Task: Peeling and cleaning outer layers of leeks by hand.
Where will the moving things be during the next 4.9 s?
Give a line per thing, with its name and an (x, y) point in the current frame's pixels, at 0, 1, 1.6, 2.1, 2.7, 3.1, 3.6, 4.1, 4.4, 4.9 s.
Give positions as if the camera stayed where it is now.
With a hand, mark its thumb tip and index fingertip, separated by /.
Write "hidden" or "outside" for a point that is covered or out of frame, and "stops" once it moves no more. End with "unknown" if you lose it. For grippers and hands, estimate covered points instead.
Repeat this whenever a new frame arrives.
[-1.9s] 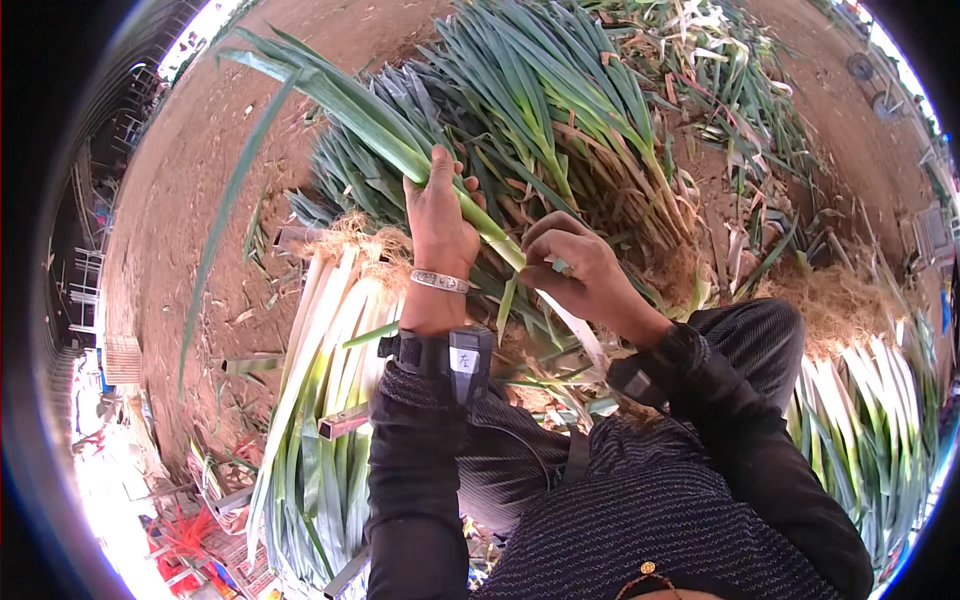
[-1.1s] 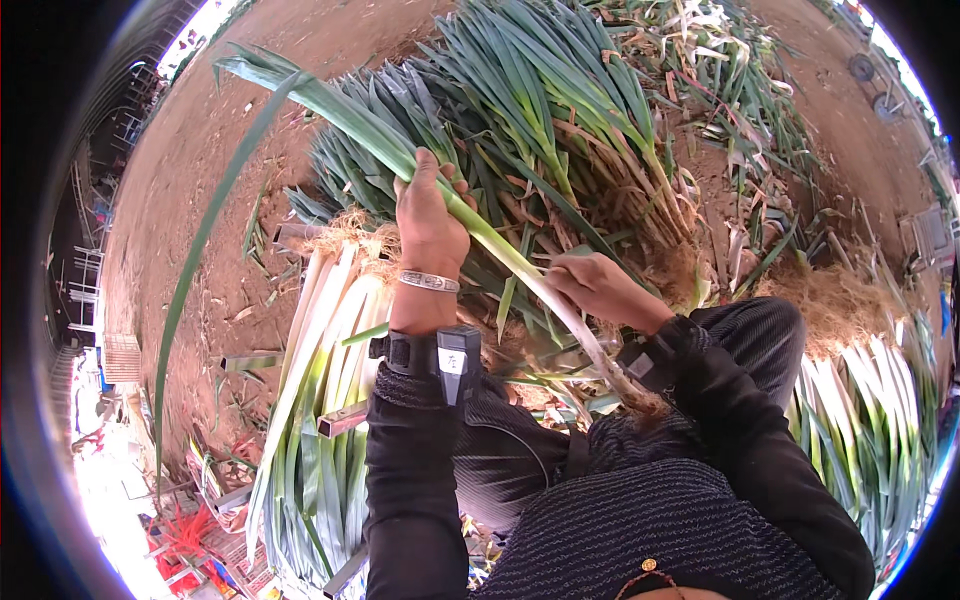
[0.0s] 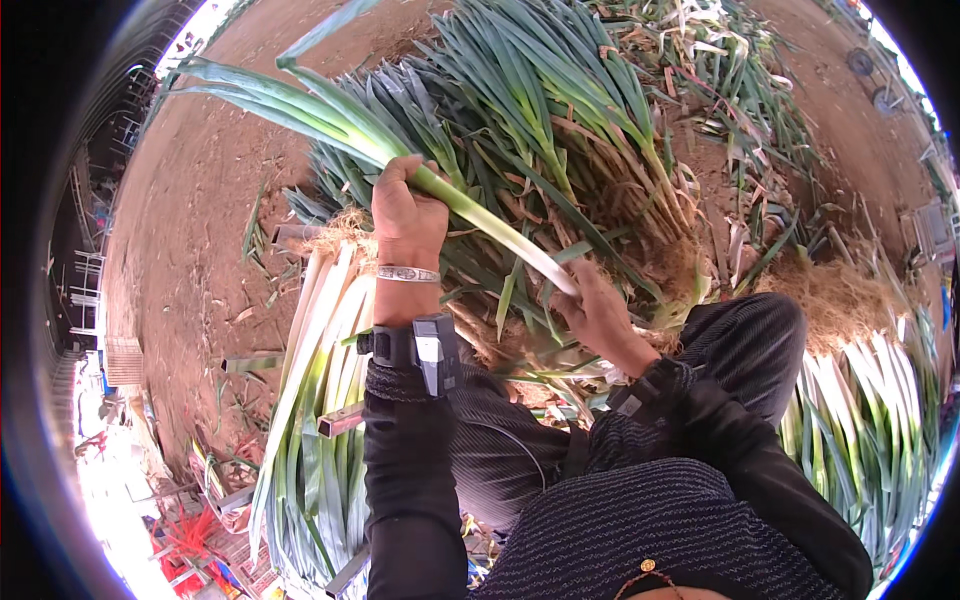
leek with long white stalk: (462, 206) (430, 221) (400, 235) (376, 244) (385, 232) (390, 234) (397, 234) (391, 227) (412, 221) (471, 218)
left hand: (409, 152)/(406, 155) (357, 138)/(400, 113) (300, 168)/(351, 108) (265, 200)/(312, 121) (267, 192)/(316, 114) (272, 194)/(323, 116) (277, 186)/(333, 110) (279, 173)/(331, 111) (302, 156)/(363, 105) (390, 131)/(429, 133)
right hand: (554, 300)/(563, 264) (603, 348)/(592, 331) (590, 352)/(580, 333) (602, 323)/(594, 324) (558, 337)/(560, 315) (553, 328)/(560, 304) (550, 330)/(561, 315) (575, 306)/(583, 304) (579, 249)/(569, 252) (488, 271)/(489, 231)

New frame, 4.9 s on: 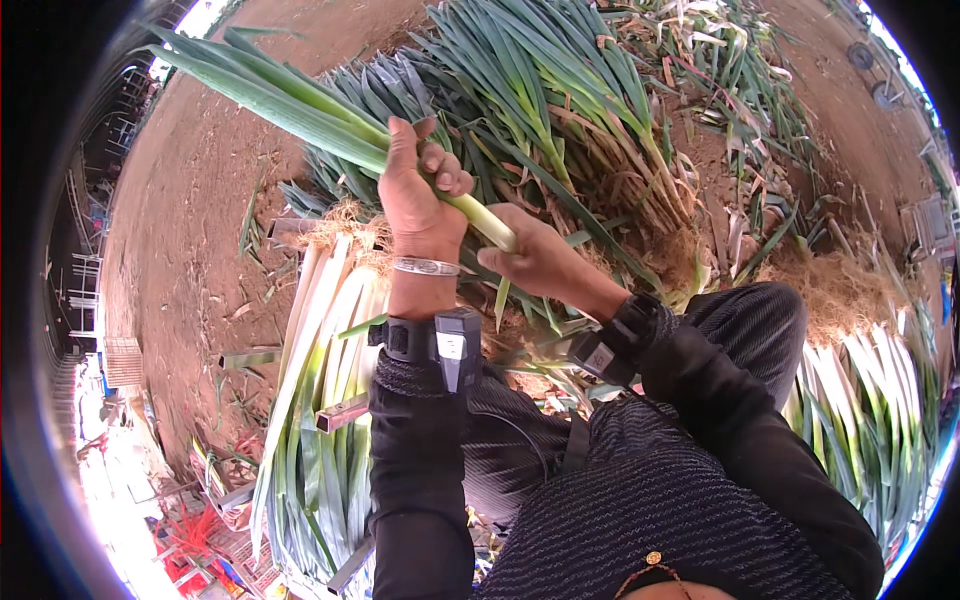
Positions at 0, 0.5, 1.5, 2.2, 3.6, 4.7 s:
leek with long white stalk: (468, 207) (426, 207) (401, 203) (397, 192) (403, 186) (373, 206)
left hand: (384, 120)/(424, 122) (329, 132)/(370, 125) (308, 156)/(327, 164) (304, 161)/(314, 165) (304, 160)/(312, 169) (283, 168)/(259, 184)
right hand: (485, 261)/(486, 221) (587, 324)/(587, 305) (614, 295)/(626, 264) (677, 251)/(676, 249) (597, 229)/(604, 221) (588, 272)/(587, 253)

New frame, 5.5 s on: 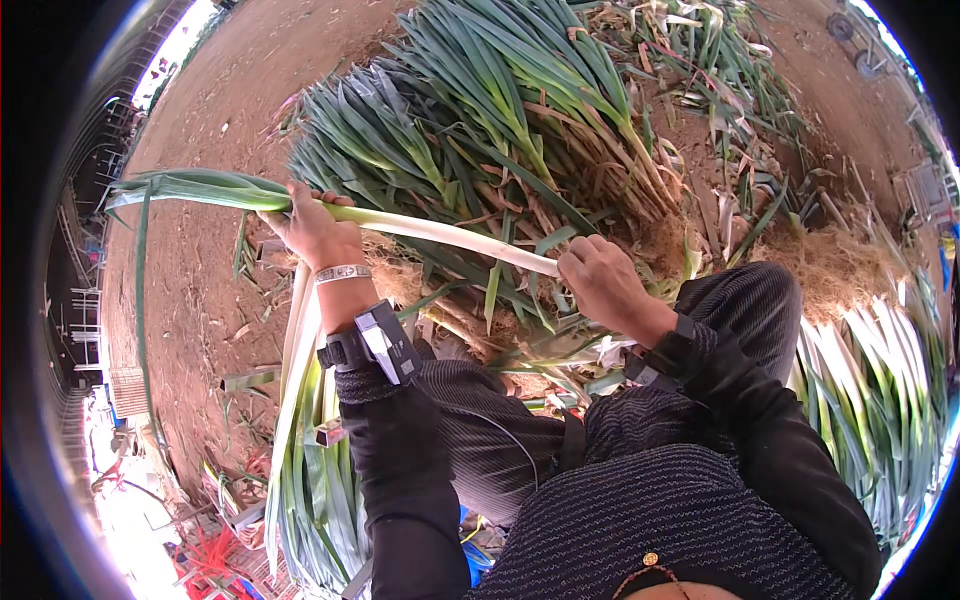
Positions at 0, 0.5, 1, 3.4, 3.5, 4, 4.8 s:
leek with long white stalk: (367, 219) (354, 226) (337, 230) (347, 224) (345, 223) (325, 239) (328, 238)
left hand: (295, 180)/(263, 192) (303, 191)/(275, 190) (289, 207)/(262, 195) (278, 169)/(227, 184) (277, 171)/(227, 184) (254, 187)/(241, 193) (232, 192)/(256, 204)
right hand: (572, 277)/(569, 266) (624, 248)/(624, 244) (702, 189)/(713, 166) (589, 307)/(587, 287) (588, 302)/(593, 291) (654, 224)/(648, 231) (568, 322)/(571, 316)

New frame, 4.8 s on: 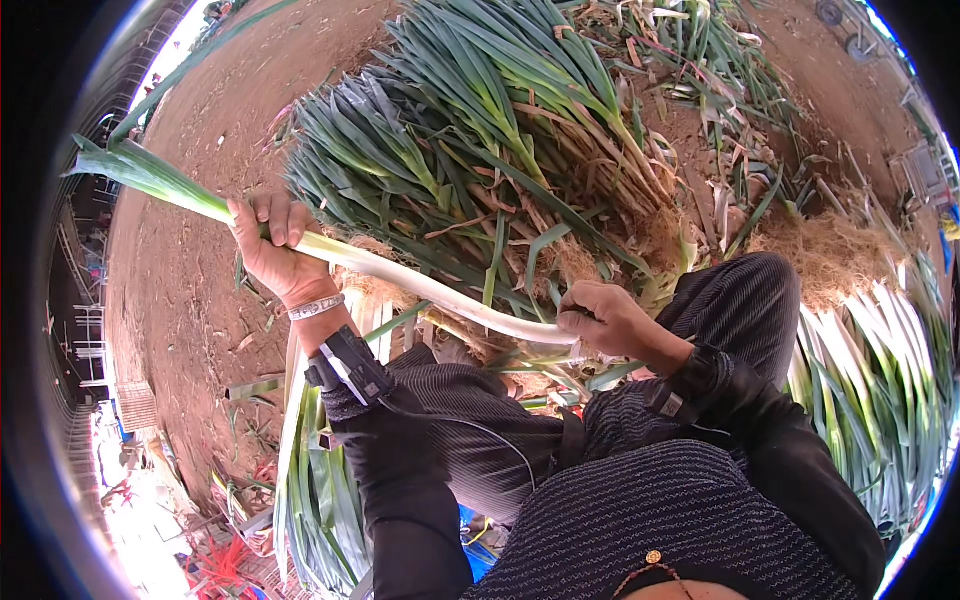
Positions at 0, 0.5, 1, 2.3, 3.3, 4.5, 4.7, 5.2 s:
leek with long white stalk: (322, 247) (327, 251) (353, 237) (209, 344) (276, 432) (280, 418) (285, 395) (285, 395)
left hand: (229, 207)/(252, 217) (235, 202)/(245, 195) (259, 185)/(275, 192) (164, 311)/(177, 324) (286, 436)/(304, 435) (296, 428)/(278, 414) (301, 434)/(286, 424) (315, 425)/(303, 419)
right hand: (563, 320)/(565, 314) (562, 332)/(567, 327) (502, 326)/(500, 303) (618, 260)/(614, 259) (611, 305)/(611, 294) (609, 321)/(615, 313) (598, 325)/(608, 316) (592, 324)/(593, 317)

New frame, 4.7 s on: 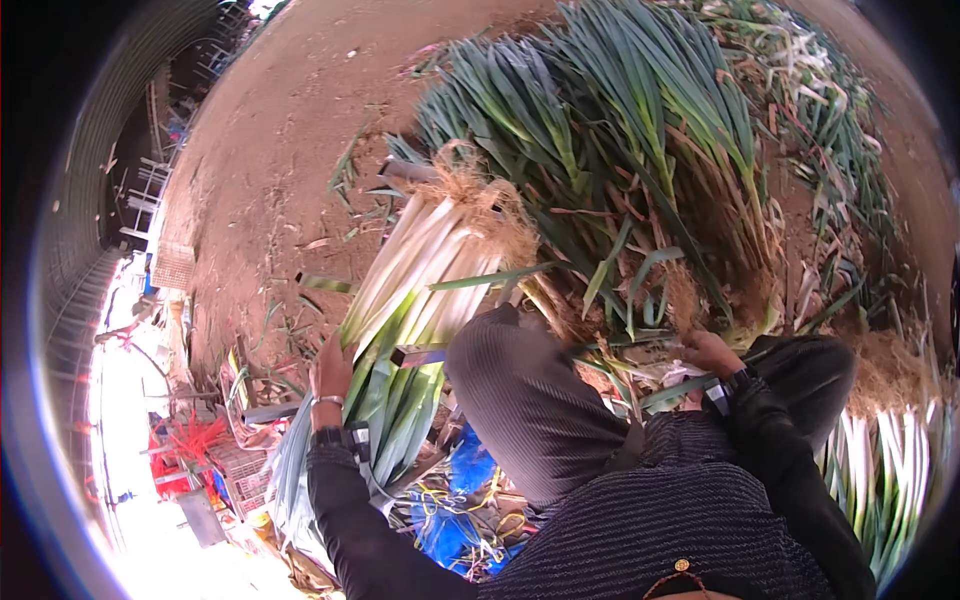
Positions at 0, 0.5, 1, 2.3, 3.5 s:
leek with dirty outer skin: hidden hidden (642, 194) (740, 247) (694, 221)
left hand: (354, 342)/(342, 327) (374, 338)/(361, 328) (348, 315)/(337, 297) (694, 178)/(703, 194) (670, 199)/(678, 167)
right hand: (676, 351)/(686, 347) (670, 348)/(672, 343) (679, 261)/(682, 256) (847, 448)/(851, 393) (703, 222)/(697, 206)

